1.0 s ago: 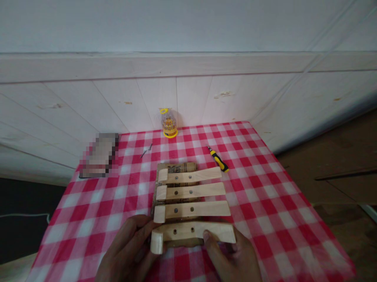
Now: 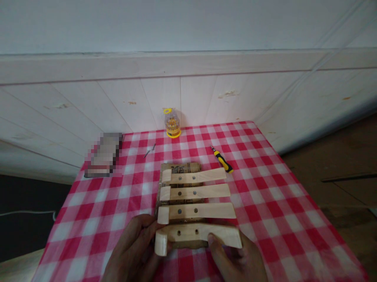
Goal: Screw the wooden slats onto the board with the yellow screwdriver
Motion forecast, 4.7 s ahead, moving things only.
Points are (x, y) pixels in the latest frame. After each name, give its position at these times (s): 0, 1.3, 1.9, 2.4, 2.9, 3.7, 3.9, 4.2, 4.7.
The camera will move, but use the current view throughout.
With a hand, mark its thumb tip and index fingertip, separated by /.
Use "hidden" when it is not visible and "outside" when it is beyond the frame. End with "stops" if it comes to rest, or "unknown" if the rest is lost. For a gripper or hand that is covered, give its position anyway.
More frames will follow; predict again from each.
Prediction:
left hand: (162, 238)/(168, 227) (164, 241)/(164, 235) (162, 238)/(164, 233) (158, 239)/(161, 234) unknown

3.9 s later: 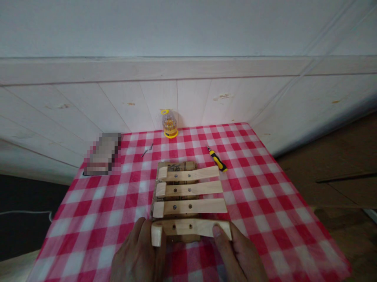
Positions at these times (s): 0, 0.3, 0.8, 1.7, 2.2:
left hand: (154, 234)/(157, 233) (154, 232)/(158, 231) (155, 231)/(157, 233) (158, 232)/(164, 226) (158, 233)/(163, 222)
right hand: (214, 222)/(201, 229) (214, 223)/(201, 228) (245, 216)/(230, 209) (157, 148)/(154, 153) (152, 150)/(150, 155)

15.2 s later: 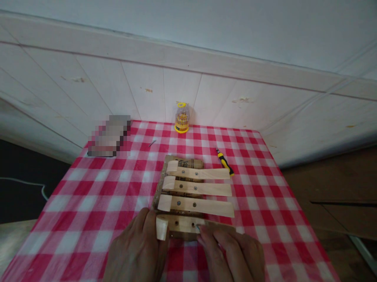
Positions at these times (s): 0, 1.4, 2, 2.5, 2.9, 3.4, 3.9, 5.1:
curved wooden slat: (193, 226) (191, 225) (190, 225) (189, 225) (195, 225) (194, 221) (187, 212) (175, 177)
board with three wooden slats attached: (181, 196) (181, 196) (181, 196) (181, 196) (180, 195) (183, 199) (187, 194) (194, 190)
yellow and black screwdriver: (225, 162) (225, 162) (225, 162) (225, 162) (225, 162) (225, 162) (226, 163) (236, 162)
small metal screw: (197, 226) (193, 224) (192, 224) (192, 225) (194, 246) stops
left hand: (159, 226)/(160, 230) (158, 231)/(160, 232) (159, 230)/(161, 230) (159, 227)/(160, 231) (161, 225)/(160, 230) (164, 217)/(163, 221) (165, 223)/(154, 194) (174, 136)/(170, 133)
right hand: (209, 238)/(201, 228) (198, 235)/(193, 225) (187, 241)/(188, 223) (198, 236)/(191, 225) unknown

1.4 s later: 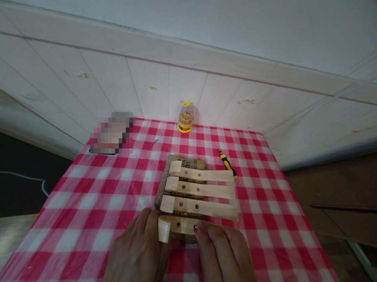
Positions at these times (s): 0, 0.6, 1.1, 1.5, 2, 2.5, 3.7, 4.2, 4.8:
curved wooden slat: (192, 226) (190, 226) (190, 226) (196, 226) (195, 223) (188, 213) (176, 177) (179, 180) (180, 185)
board with three wooden slats attached: (183, 197) (183, 197) (183, 197) (183, 196) (186, 201) (190, 197) (195, 194) stops
yellow and black screwdriver: (228, 164) (228, 164) (228, 164) (228, 164) (228, 164) (228, 165) (239, 164) (242, 164) (187, 163)
small metal screw: (196, 227) (195, 227) (195, 228) (199, 252) (199, 252) (199, 252) (199, 252) (199, 252) (171, 203)
left hand: (159, 231)/(161, 232) (160, 230)/(162, 231) (160, 228)/(161, 231) (162, 226)/(161, 231) (166, 218)/(164, 222) (166, 224)/(156, 194) (178, 136)/(173, 132) (178, 181)/(176, 174) (184, 190)/(179, 181)
right hand: (200, 238)/(195, 227) (190, 243)/(190, 225) (200, 239)/(193, 227) unknown

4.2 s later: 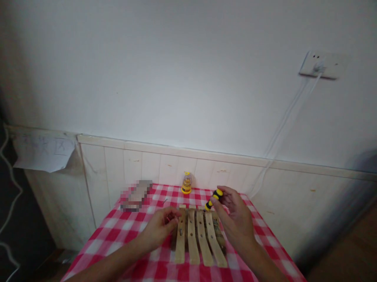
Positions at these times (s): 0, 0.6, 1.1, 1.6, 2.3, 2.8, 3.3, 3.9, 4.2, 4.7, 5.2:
curved wooden slat: (181, 236) (181, 245) stops
yellow and black screwdriver: (213, 201) (188, 208) (187, 211) (186, 211) (188, 213) (186, 216) (186, 216) (185, 217) (186, 216) (185, 217) (184, 218)
left hand: (182, 218)/(181, 218) (186, 229)/(182, 228) (185, 232)/(183, 230) (184, 233)/(182, 231) (186, 232)/(183, 231) (186, 232)/(184, 226) (185, 231)/(183, 229) stops
right hand: (213, 196)/(215, 188) (187, 203)/(187, 192) (185, 205)/(185, 195) (185, 207)/(183, 197) (188, 213)/(185, 198) (187, 214)/(181, 200) (185, 215)/(181, 201) (185, 216)/(179, 204) (187, 216)/(182, 201) (185, 215)/(180, 204) (185, 217)/(178, 206)

